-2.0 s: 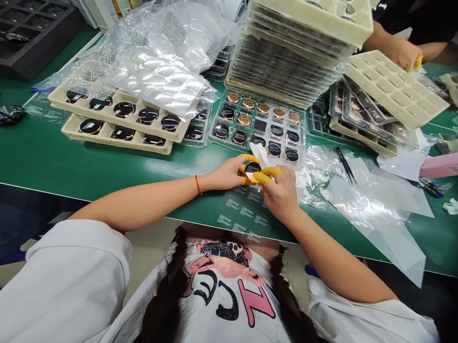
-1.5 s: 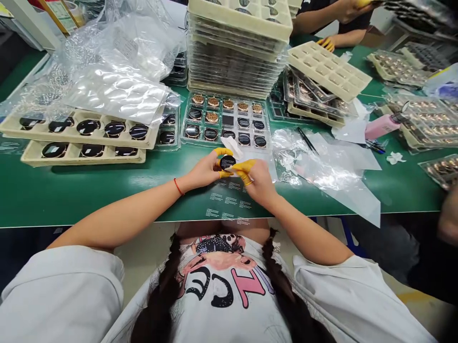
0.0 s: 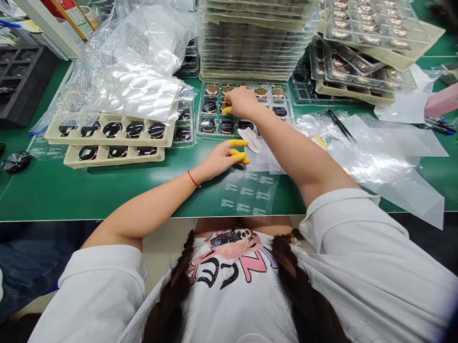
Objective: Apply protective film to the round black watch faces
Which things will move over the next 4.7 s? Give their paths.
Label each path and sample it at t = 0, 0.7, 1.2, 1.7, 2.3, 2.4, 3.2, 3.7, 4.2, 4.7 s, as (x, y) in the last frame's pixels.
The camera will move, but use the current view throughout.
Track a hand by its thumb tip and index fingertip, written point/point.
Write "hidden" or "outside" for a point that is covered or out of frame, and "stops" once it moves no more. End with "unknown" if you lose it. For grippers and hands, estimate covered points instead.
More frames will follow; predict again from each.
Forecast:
round black watch face: (225, 107) (235, 128) (243, 146) (240, 149) (235, 146) (234, 147) (239, 144) (241, 144) (247, 150) (247, 152)
small white wiping cloth: (250, 139) (250, 139) (250, 139) (250, 139) (229, 157) (227, 150) (252, 125) (252, 130) stops
clear sheet of printed protective films: (247, 192) (247, 192) (247, 192) (247, 192) (247, 192) (247, 192) (247, 192) (254, 185) (254, 194) (254, 194)
left hand: (248, 156)/(247, 144) (247, 154)/(245, 143) (251, 158)/(241, 127) (250, 160)/(245, 139) (246, 161)/(241, 141) (246, 161)/(242, 143) (250, 155)/(239, 137) (249, 156)/(241, 134) (255, 163)/(248, 142) (256, 165)/(249, 143)
right hand: (221, 108)/(229, 105) (217, 103)/(220, 101) (242, 144)/(239, 139) (302, 109)/(309, 111) (238, 155)/(234, 154) (236, 151)/(230, 150) (252, 133)/(253, 128) (251, 146)/(250, 147) (255, 142)/(259, 146) (251, 145)/(255, 150)

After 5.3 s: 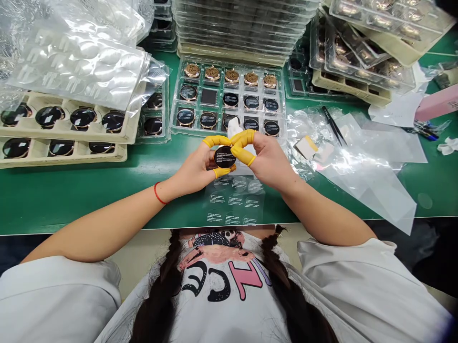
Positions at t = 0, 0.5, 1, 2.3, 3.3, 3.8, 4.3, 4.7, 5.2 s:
round black watch face: (225, 156) (225, 156) (224, 155) (223, 154) (227, 156) (215, 83) (208, 96) stops
round black watch face: (212, 73) (212, 73) (212, 73) (212, 73) (212, 73) (212, 73) (212, 73) (221, 61) (220, 152)
small white and yellow scraper card: (307, 148) (307, 148) (307, 148) (222, 138) (316, 145) stops
left hand: (234, 173)/(229, 146) (234, 173)/(228, 145) (233, 170)/(226, 145) (234, 168)/(227, 145) (234, 173)/(230, 146) (228, 163)/(225, 140) (227, 166)/(231, 149) (227, 163)/(230, 148) (231, 164)/(226, 135)
right hand: (230, 149)/(234, 153) (230, 149)/(235, 153) (246, 141)/(248, 135) (231, 138)/(228, 140) (306, 134)/(308, 134) (215, 82)/(212, 76) (207, 75)/(212, 71) (218, 63)/(214, 54) (220, 150)/(216, 148)

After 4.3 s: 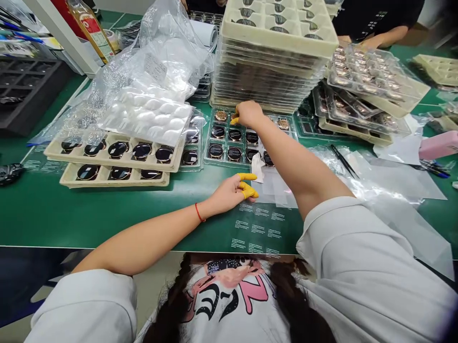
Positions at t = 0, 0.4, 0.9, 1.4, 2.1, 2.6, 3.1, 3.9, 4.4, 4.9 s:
round black watch face: (236, 119) (247, 110) (249, 182) (250, 180) (243, 178) (244, 179) (242, 169) (238, 161) stops
small white wiping cloth: (258, 167) (258, 167) (258, 167) (258, 167) (244, 175) (247, 172) (258, 169) stops
clear sheet of printed protective films: (258, 230) (258, 230) (258, 230) (258, 230) (258, 230) (258, 230) (258, 230) (258, 230) (257, 198) (260, 194)
left hand: (255, 194)/(256, 179) (255, 191)/(256, 178) (260, 192)/(253, 167) (261, 193)/(252, 171) (256, 193)/(252, 173) (258, 192)/(248, 169) (259, 183)/(243, 161) (255, 172)/(236, 151) (251, 175)/(236, 146) (251, 174)/(237, 150)
right hand: (233, 118)/(237, 115) (244, 111)/(241, 104) (249, 180)/(246, 178) (304, 139)/(307, 142) (247, 184)/(239, 180) (247, 180)/(241, 177) (271, 162)/(265, 156) (274, 177)/(267, 159) (270, 166)/(267, 154) (281, 164)/(282, 162)

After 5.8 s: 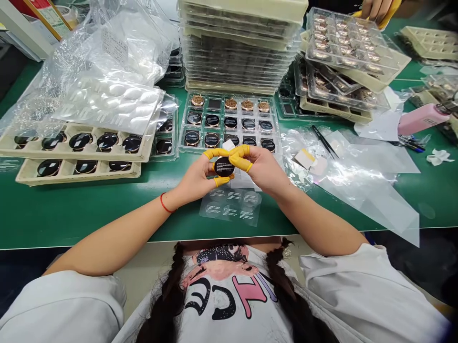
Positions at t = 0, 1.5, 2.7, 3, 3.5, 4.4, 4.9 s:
small white and yellow scraper card: (305, 158) (305, 158) (305, 158) (307, 159) (309, 160) (240, 170) (231, 174)
right hand: (227, 158)/(232, 163) (225, 159)/(232, 162) (227, 160)/(231, 162) (266, 139)/(264, 134) (302, 166)/(312, 157) (234, 171)/(233, 170) (238, 178)/(230, 178)

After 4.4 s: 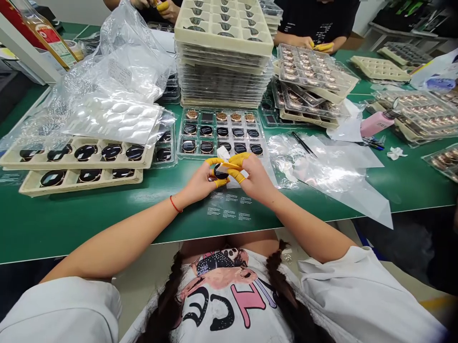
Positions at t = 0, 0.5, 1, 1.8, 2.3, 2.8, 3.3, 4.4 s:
small white and yellow scraper card: (235, 170) (227, 174) (225, 165) (224, 177) (230, 179) (225, 160) hidden hidden
right hand: (229, 171)/(229, 171) (233, 178)/(226, 178) (228, 168)/(227, 171) (235, 175)/(224, 179) (238, 180)/(232, 181) (230, 163)/(227, 166) unknown

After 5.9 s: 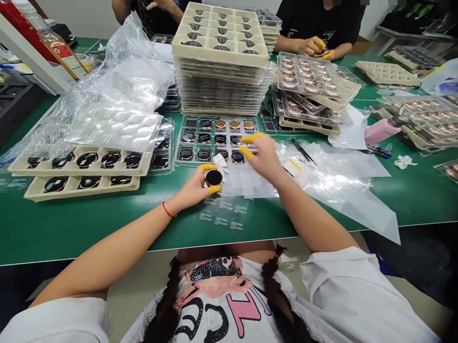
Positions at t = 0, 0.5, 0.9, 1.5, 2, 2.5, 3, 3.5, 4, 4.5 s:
round black watch face: (214, 177) (210, 173) (212, 175) (211, 175) (208, 170) (204, 168) (217, 180) stops
small white wiping cloth: (220, 163) (213, 172) (211, 168) (223, 167) (226, 175) (226, 175) hidden hidden hidden hidden
clear sheet of printed protective films: (224, 212) (224, 212) (224, 212) (224, 212) (220, 203) (220, 194) (226, 209) stops
left hand: (223, 187)/(216, 169) (219, 186)/(213, 166) (220, 186)/(213, 166) (222, 186)/(213, 168) (220, 181)/(208, 163) (216, 177)/(203, 158) (224, 191)/(219, 171) stops
right hand: (243, 148)/(241, 145) (215, 177)/(214, 177) (215, 170)/(210, 169) (225, 164)/(224, 164) (231, 166)/(229, 163) (228, 170)/(229, 172) (221, 172)/(228, 176) (218, 173)/(223, 177) stops

